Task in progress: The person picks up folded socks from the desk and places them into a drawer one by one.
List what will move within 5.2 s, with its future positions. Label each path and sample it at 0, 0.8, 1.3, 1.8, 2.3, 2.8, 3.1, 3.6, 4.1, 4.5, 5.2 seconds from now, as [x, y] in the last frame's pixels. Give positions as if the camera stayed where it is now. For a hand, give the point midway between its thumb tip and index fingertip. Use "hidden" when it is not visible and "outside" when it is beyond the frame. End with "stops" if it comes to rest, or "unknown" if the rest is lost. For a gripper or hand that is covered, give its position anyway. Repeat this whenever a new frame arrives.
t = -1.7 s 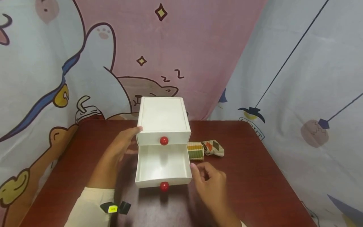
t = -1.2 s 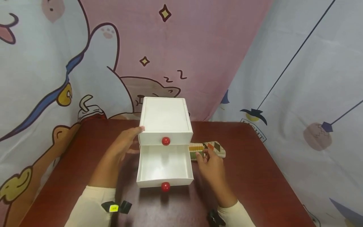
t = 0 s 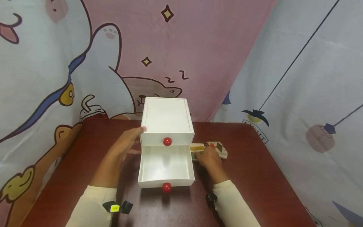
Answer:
folded green and yellow striped socks: [198, 150] [197, 151] [199, 150] [202, 148] [206, 148] [208, 151] [205, 155] [184, 160] [168, 163] stops
right hand: [204, 155] [201, 154] [203, 152] [208, 148] [213, 148] [213, 152] [209, 156] [189, 160] [176, 162] stops

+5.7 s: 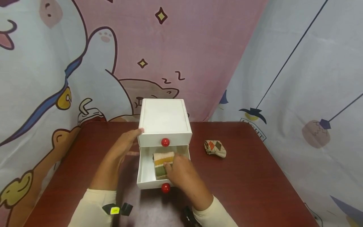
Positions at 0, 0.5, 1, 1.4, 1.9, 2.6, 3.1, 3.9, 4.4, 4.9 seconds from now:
white drawer with red knob: [165, 184] [165, 184] [165, 184] [165, 184] [165, 183] [165, 177] [164, 166] [164, 152] stops
right hand: [174, 162] [175, 160] [170, 180] [169, 187] [168, 194] [169, 186] [169, 174] [169, 159] stops

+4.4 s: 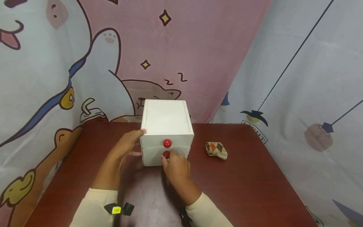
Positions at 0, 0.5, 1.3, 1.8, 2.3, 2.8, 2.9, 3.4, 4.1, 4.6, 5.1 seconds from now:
white drawer with red knob: [161, 162] [161, 162] [161, 162] [164, 161] [164, 162] [165, 169] [165, 171] [165, 179] [165, 190] stops
right hand: [170, 159] [169, 161] [168, 166] [169, 165] [169, 167] [169, 176] [170, 178] [171, 185] [171, 197] [169, 198] [185, 184]

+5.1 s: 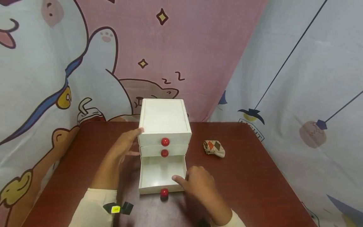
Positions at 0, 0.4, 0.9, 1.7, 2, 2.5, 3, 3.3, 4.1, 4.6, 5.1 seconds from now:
folded beige argyle socks: [214, 148] [214, 148] [214, 148] [212, 147] [212, 147] [211, 148] [211, 146] [212, 145] [200, 158] [177, 166] [165, 171]
right hand: [183, 182] [206, 163] [224, 148] [221, 147] [219, 148] [219, 147] [220, 144] [219, 143] [206, 158] [182, 165] [172, 169]

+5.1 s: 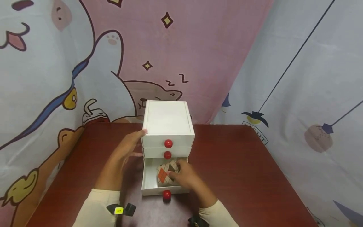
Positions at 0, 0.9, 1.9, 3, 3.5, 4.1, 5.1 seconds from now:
white drawer with red knob: [167, 191] [167, 191] [167, 191] [166, 191] [165, 188] [166, 180] [166, 166]
right hand: [175, 171] [175, 169] [166, 205] [170, 203] [171, 198] [172, 190] [170, 173]

